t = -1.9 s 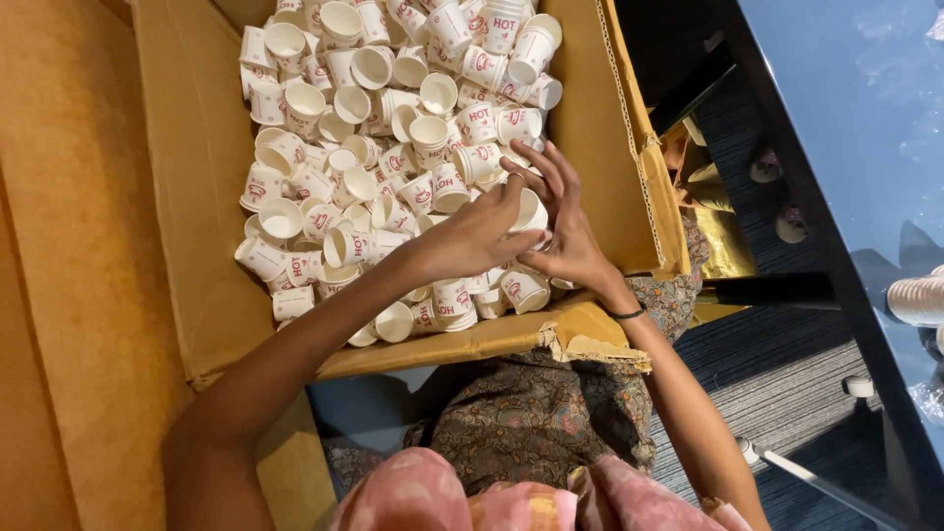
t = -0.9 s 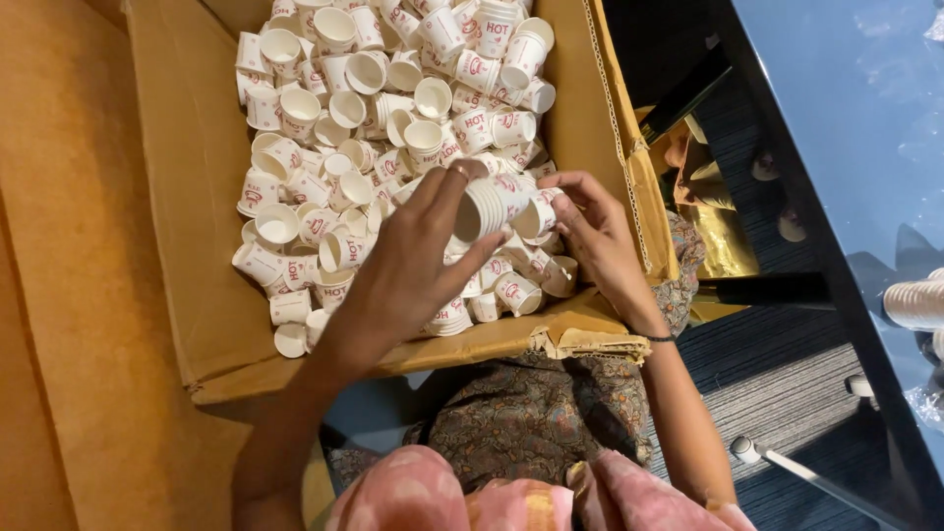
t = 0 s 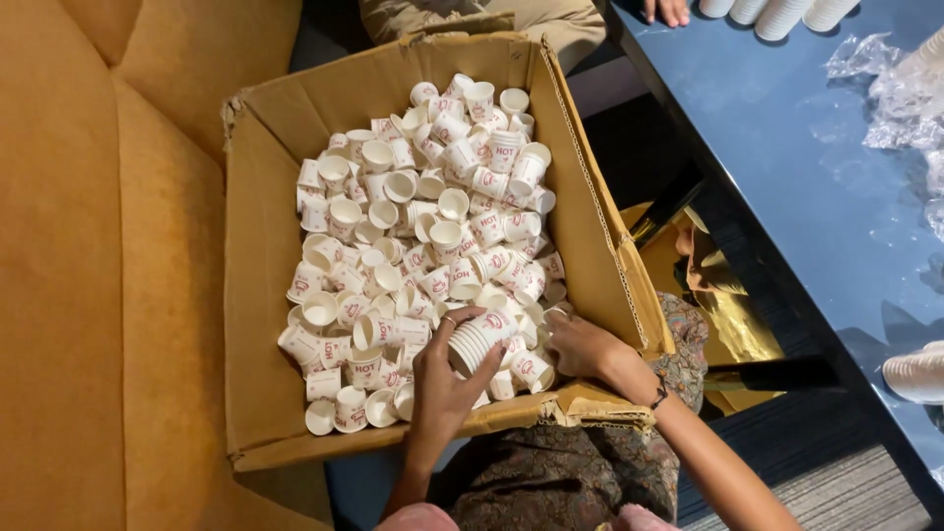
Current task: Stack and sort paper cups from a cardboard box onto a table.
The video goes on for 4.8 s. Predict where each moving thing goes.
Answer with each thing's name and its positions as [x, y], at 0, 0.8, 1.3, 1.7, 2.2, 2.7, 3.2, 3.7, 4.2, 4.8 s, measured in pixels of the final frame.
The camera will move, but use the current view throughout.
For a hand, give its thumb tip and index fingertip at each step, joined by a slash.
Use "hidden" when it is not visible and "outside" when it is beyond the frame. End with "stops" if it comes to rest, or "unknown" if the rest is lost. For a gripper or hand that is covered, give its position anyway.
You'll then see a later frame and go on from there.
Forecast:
stack of nested paper cups: [481, 338] [461, 332] [474, 338] [480, 341] [484, 347] [471, 338] [494, 351] [499, 352] [487, 347] [476, 346]
white paper cup with red print: hidden hidden hidden [536, 328] [520, 290] [516, 303] hidden hidden hidden hidden
left hand: [498, 345]/[481, 312] [480, 340]/[448, 313] [486, 344]/[459, 321] [491, 347]/[461, 321] [495, 354]/[476, 328] [484, 347]/[467, 322] [510, 363]/[492, 327] [511, 365]/[491, 332] [501, 360]/[481, 323] [491, 357]/[463, 327]
right hand: [557, 355]/[549, 350] [507, 323]/[501, 274] [544, 354]/[530, 331] [537, 345]/[521, 319] [536, 298]/[531, 283] [538, 301]/[525, 286] [519, 355]/[509, 310] [523, 368]/[518, 332] [537, 325]/[512, 303] [538, 332]/[576, 338]

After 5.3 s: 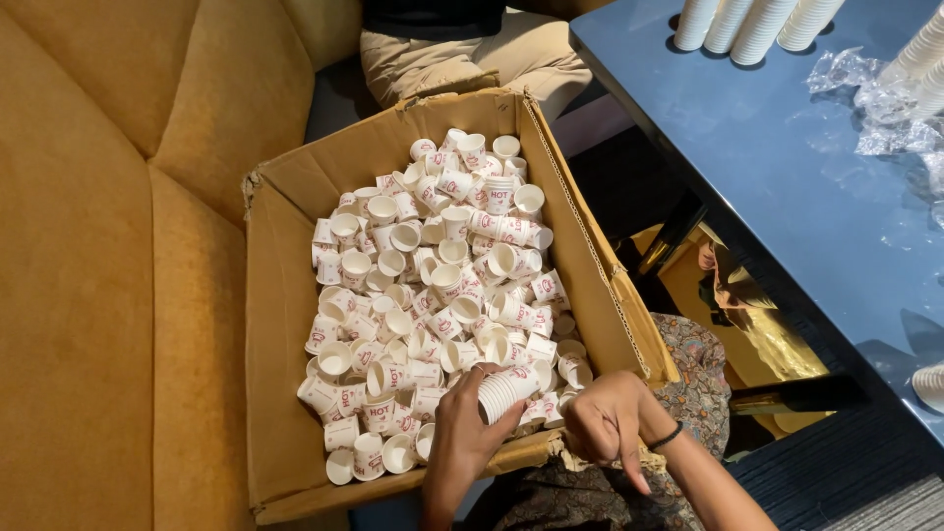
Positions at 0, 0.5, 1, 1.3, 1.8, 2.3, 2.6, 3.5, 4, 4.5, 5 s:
white paper cup with red print: hidden hidden hidden hidden hidden hidden hidden [558, 389] [558, 336] hidden hidden
left hand: [520, 406]/[492, 369] [512, 400]/[475, 369] [519, 402]/[493, 369] [522, 397]/[498, 360] [527, 401]/[507, 355] [518, 398]/[500, 361] [519, 397]/[500, 359] [515, 406]/[506, 359] [512, 399]/[499, 354] [529, 420]/[515, 358] [515, 405]/[502, 360]
right hand: [634, 471]/[632, 427] [531, 349]/[548, 353] [533, 372]/[529, 339] [535, 382]/[537, 329] [541, 387]/[520, 346] [559, 397]/[535, 353] [541, 370]/[545, 354] [561, 409]/[538, 362] [552, 334]/[548, 321] [540, 371]/[524, 355] [567, 403]/[551, 381]

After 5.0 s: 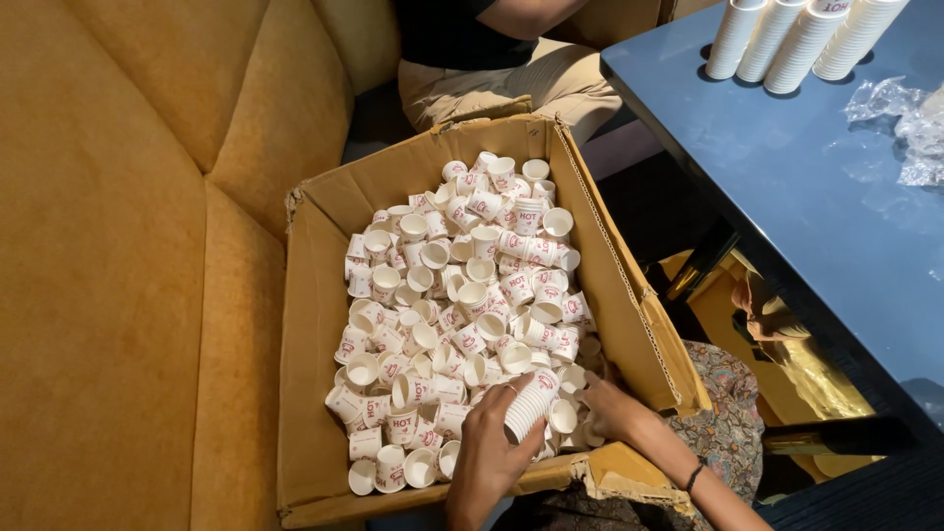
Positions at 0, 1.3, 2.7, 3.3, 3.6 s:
stack of nested paper cups: [531, 404] [529, 403] [540, 405] [530, 399] [516, 389]
left hand: [539, 423]/[525, 377] [536, 420]/[522, 378] [550, 423]/[535, 372] [537, 416]/[520, 374] [529, 404]/[512, 360]
right hand: [590, 425]/[574, 402] [586, 431]/[574, 410] [568, 379]/[533, 366] [589, 411]/[568, 393] [553, 371]/[562, 343]

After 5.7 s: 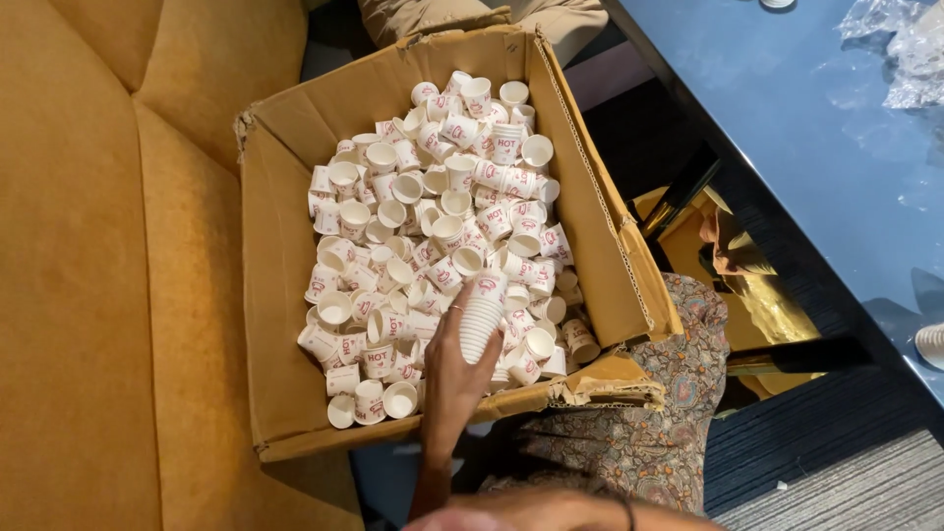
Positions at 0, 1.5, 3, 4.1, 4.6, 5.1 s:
stack of nested paper cups: [481, 314] [502, 329] [495, 320] [491, 323] [477, 318] [482, 323]
white paper cup with red print: hidden hidden [552, 257] [510, 271] [490, 269] [495, 271]
left hand: [497, 336]/[468, 285] [508, 334]/[487, 297] [502, 330]/[487, 281] [482, 333]/[479, 283] [454, 324]/[459, 283] [463, 325]/[464, 285]
right hand: [466, 529]/[441, 502] [533, 280]/[534, 252] [570, 243]/[541, 240] [541, 280]/[551, 261] [563, 322]/[563, 275] [572, 290]/[557, 267]

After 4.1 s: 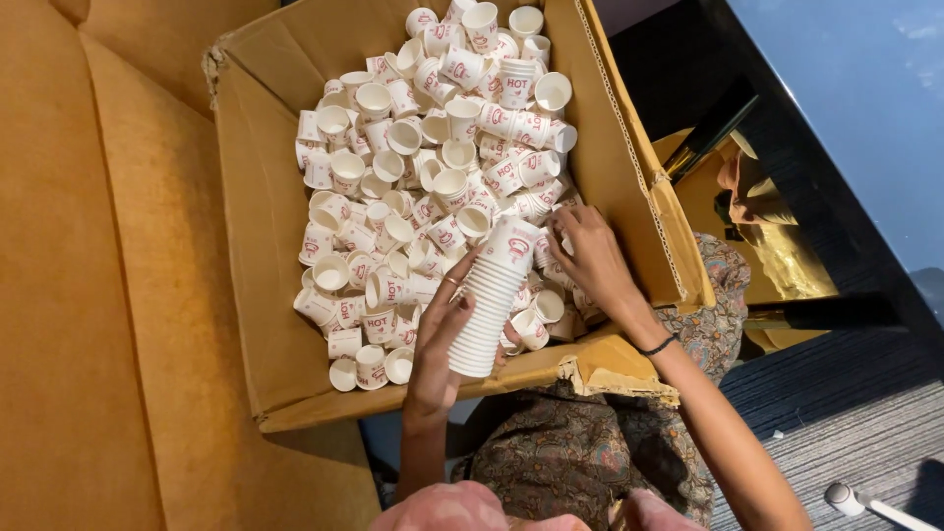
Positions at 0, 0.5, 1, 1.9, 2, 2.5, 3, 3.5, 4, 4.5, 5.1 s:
stack of nested paper cups: [491, 298] [475, 292] [480, 297] [517, 308] [519, 309] [694, 331] [758, 421] [740, 410] [736, 405] [734, 399] [731, 397]
white paper cup with red print: [513, 240] [490, 237] [496, 240] [548, 259] [549, 258] hidden hidden hidden hidden hidden hidden
white paper cup with red print: hidden [565, 214] [565, 214] [562, 211] [562, 221] [746, 278] [811, 381] [791, 374] [788, 369] [786, 361] [783, 359]
left hand: [481, 311]/[477, 252] [449, 300]/[455, 252] [460, 301]/[461, 254] [511, 317]/[506, 257] [514, 316]/[510, 255] [674, 350]/[676, 275] [764, 383]/[784, 394] [748, 396]/[758, 388] [742, 392]/[749, 386] [744, 387]/[749, 375] [737, 386]/[741, 375]
right hand: [544, 244]/[556, 223] [566, 286]/[568, 236] [577, 253]/[562, 227] [589, 223]/[557, 186] [588, 219]/[554, 192] [759, 312]/[780, 263] [811, 425]/[877, 374] [792, 413]/[871, 378] [774, 416]/[868, 377] [765, 403]/[868, 370] [752, 417]/[866, 371]

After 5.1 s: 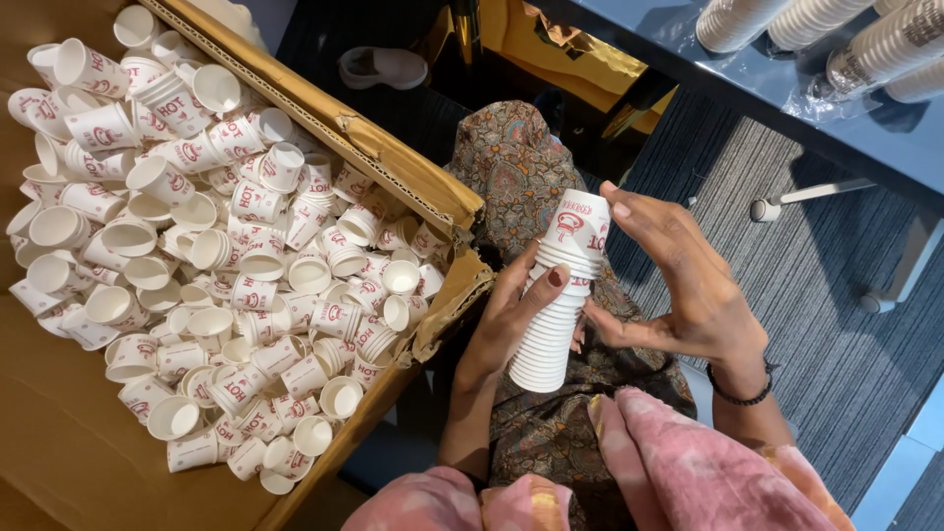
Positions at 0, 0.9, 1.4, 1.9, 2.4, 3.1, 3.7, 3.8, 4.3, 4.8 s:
stack of nested paper cups: [559, 292] [564, 290] [525, 298] [352, 351] [371, 344] stops
white paper cup with red print: [578, 224] [586, 219] [531, 204] [308, 269] [339, 265] [342, 268] stops
left hand: [561, 275]/[577, 247] [568, 278]/[581, 241] [518, 286]/[523, 220] [327, 336]/[339, 281] [346, 341]/[346, 276] [349, 352]/[357, 276] [365, 350]/[370, 278] stops
right hand: [580, 301]/[620, 208] [582, 289]/[627, 223] [544, 288]/[581, 205] [363, 333]/[322, 250] [384, 331]/[363, 269] [387, 331]/[379, 268] [395, 315]/[377, 248] [392, 315]/[374, 246] [389, 312]/[369, 250] [391, 333]/[360, 260]

